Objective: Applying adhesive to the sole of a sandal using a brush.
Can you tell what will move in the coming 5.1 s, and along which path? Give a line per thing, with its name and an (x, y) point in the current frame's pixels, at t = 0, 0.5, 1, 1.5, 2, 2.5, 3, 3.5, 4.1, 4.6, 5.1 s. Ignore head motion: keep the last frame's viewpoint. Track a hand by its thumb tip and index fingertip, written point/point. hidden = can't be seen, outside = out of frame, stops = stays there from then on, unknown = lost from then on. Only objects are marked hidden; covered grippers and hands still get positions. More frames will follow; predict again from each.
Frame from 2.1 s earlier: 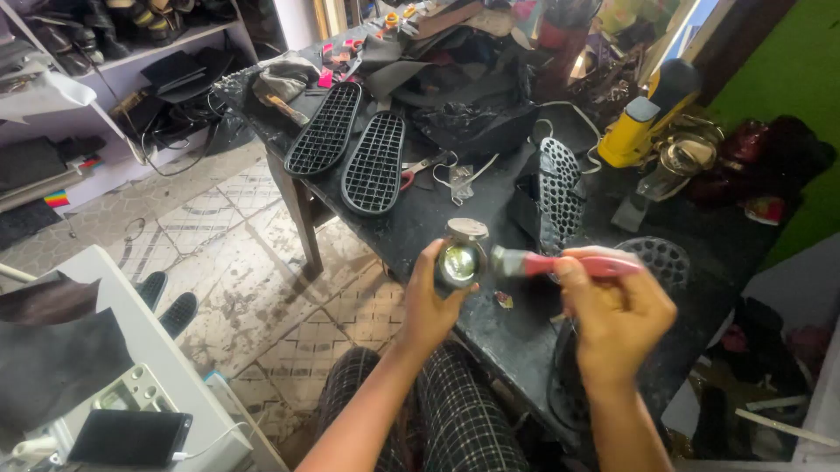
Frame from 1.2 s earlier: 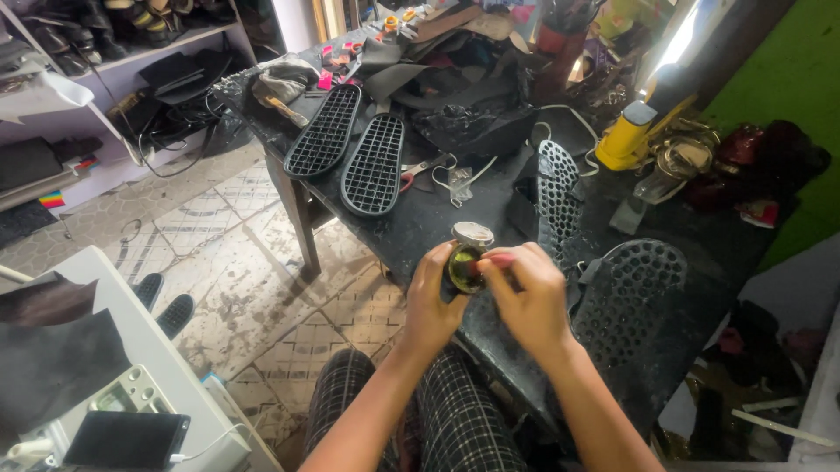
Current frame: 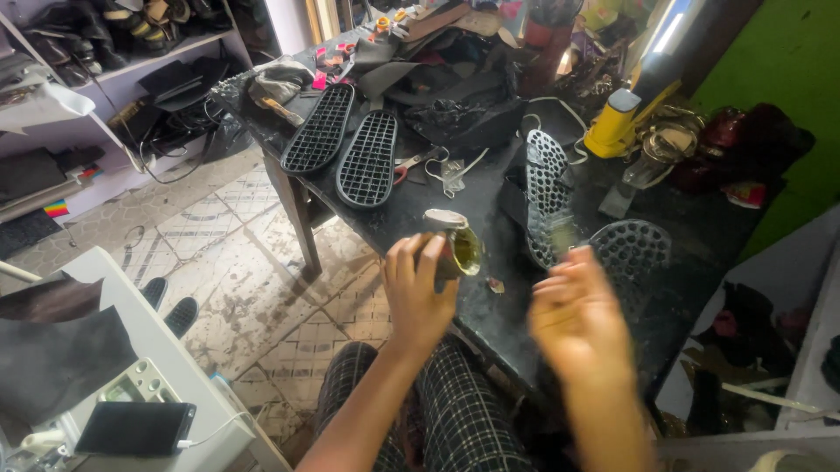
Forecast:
small open glue tin: (457, 252) (441, 230) stops
red-handled brush: (567, 246) (669, 286) (784, 331) (698, 335) (719, 368) (650, 387) (692, 362) (682, 353) (625, 340) (651, 333) (686, 397)
black sandal with round-holed sole: (612, 291) (612, 291) (612, 291) (616, 317) (638, 315) (539, 367) (479, 399) (490, 422) (488, 429) (493, 436) (487, 430)
left hand: (457, 274)/(441, 234) (466, 251)/(428, 215) (530, 324)/(527, 309) (554, 319)/(580, 332) (572, 302)/(619, 313) (456, 323)/(541, 321) (417, 409)/(463, 389) outside/(462, 367) outside/(484, 360) outside/(488, 369) outside/(473, 357)
right hand: (591, 256)/(587, 260) outside (834, 359)/(800, 360) (738, 345)/(713, 353) (751, 363)/(730, 367) (693, 371)/(678, 387) (678, 352)/(660, 345) (632, 335)/(628, 329) (577, 329)/(585, 329) (604, 327)/(606, 325) (657, 373)/(644, 364)

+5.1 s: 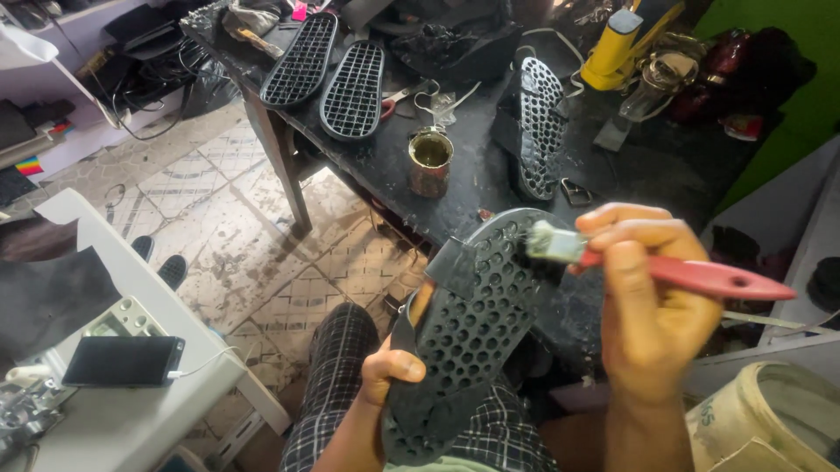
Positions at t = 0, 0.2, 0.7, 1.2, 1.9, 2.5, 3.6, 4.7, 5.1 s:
red-handled brush: (654, 266) (648, 242) (578, 241) (590, 219) (652, 244) (639, 266) (590, 280) (599, 337) (598, 300)
left hand: (410, 368)/(456, 267) (412, 372)/(457, 269) (423, 376)/(468, 275) (418, 379)/(464, 279) (410, 391)/(449, 293) (418, 409)/(458, 290) (418, 408)/(459, 292) (421, 419)/(457, 305) (421, 423)/(462, 308)
right hand: (628, 247)/(616, 241) (602, 241)/(614, 223) (549, 231)/(552, 233) (544, 224)/(545, 223) (601, 229)/(604, 223) (579, 247)/(578, 239) (531, 269)/(544, 260) (571, 359)/(552, 343) (575, 315)/(559, 318)

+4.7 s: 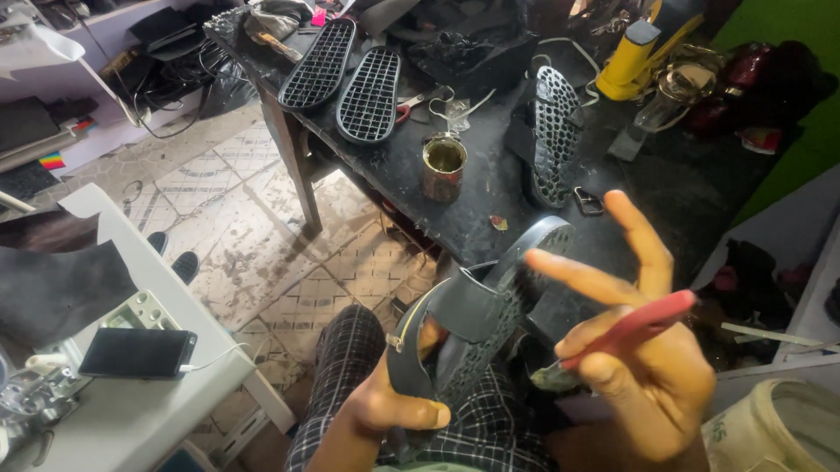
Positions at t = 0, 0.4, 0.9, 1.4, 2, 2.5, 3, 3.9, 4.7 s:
red-handled brush: (617, 338) (616, 303) (685, 311) (621, 271) (601, 255) (528, 307) (492, 339) (521, 319) (513, 280)
black sandal with round-holed sole: (474, 334) (473, 333) (472, 330) (470, 333) (470, 335) (458, 333) (452, 321) (456, 336) (451, 321)
left hand: (433, 417)/(471, 306) (433, 421)/(475, 309) (432, 418)/(466, 307) (430, 402)/(465, 290) (421, 384)/(458, 278) (413, 375)/(447, 268) (412, 357)/(430, 263) (422, 373)/(444, 268) (423, 356)/(436, 266)
right hand: (590, 359)/(569, 344) (593, 316)/(576, 320) (667, 323)/(632, 302) (564, 258)/(569, 248) (540, 249)/(543, 246) (491, 298)/(497, 296) (471, 324)/(476, 323) (480, 308)/(487, 304) (479, 276)/(479, 279)

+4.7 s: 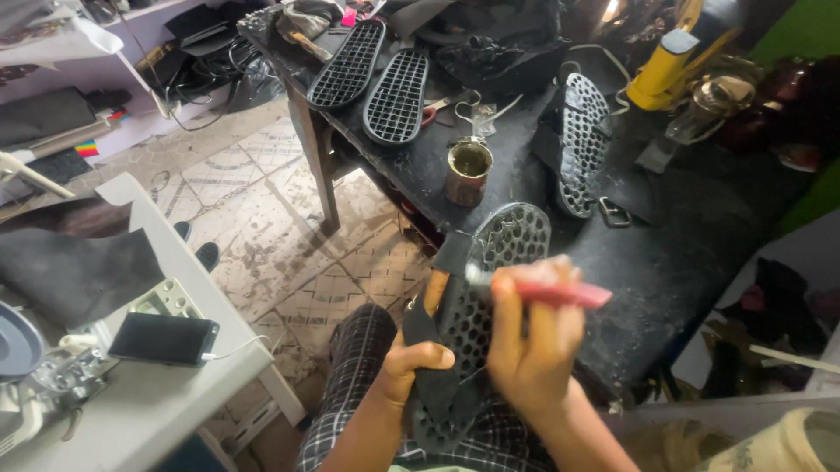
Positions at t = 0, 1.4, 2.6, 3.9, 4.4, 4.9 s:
red-handled brush: (538, 288) (463, 111) (514, 99) outside hidden hidden
black sandal with round-holed sole: (470, 325) (405, 242) (398, 250) (390, 276) (369, 277) (377, 283)
left hand: (440, 359)/(457, 269) (378, 264)/(396, 254) (375, 261)/(391, 246) (355, 274)/(385, 240) (332, 272)/(374, 248) (337, 328)/(369, 300)
right hand: (503, 283)/(503, 286) (455, 116)/(463, 114) (523, 81)/(522, 90) outside unknown

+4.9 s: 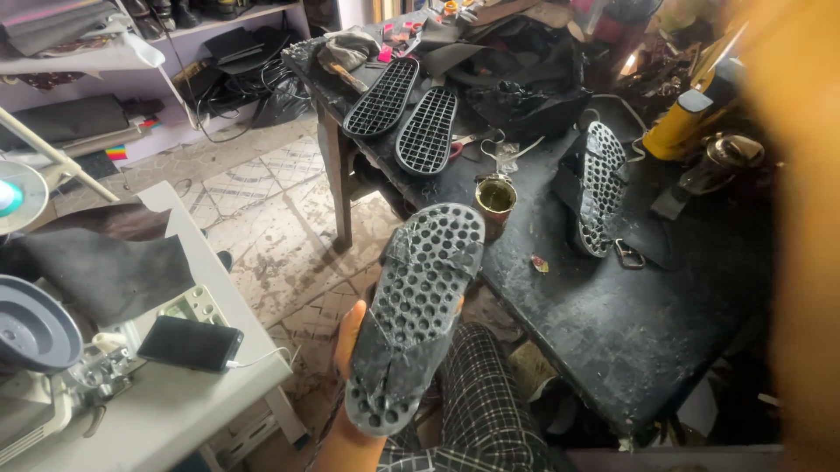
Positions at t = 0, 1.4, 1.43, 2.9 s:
red-handled brush: hidden (562, 217) (548, 229) (562, 256)
black sandal with round-holed sole: (413, 316) (427, 345) stops
left hand: (373, 359)/(404, 332) (367, 349)/(413, 287) stops

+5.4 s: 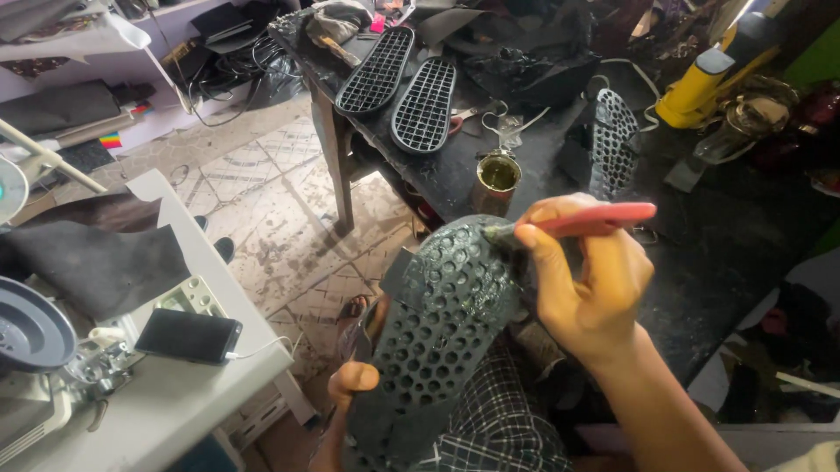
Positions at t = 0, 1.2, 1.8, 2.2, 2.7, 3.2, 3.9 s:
red-handled brush: (571, 223) (617, 225) (600, 239) (583, 247) (570, 240) (529, 277) (497, 335)
black sandal with round-holed sole: hidden (455, 346) (450, 342) (450, 345) (449, 344) (440, 335) (437, 330)
right hand: (531, 222)/(548, 216) (563, 207)/(578, 214) (555, 215)/(567, 218) (527, 233)/(544, 236) (519, 237)/(535, 235) (495, 269)/(507, 260) (469, 318)/(475, 314)

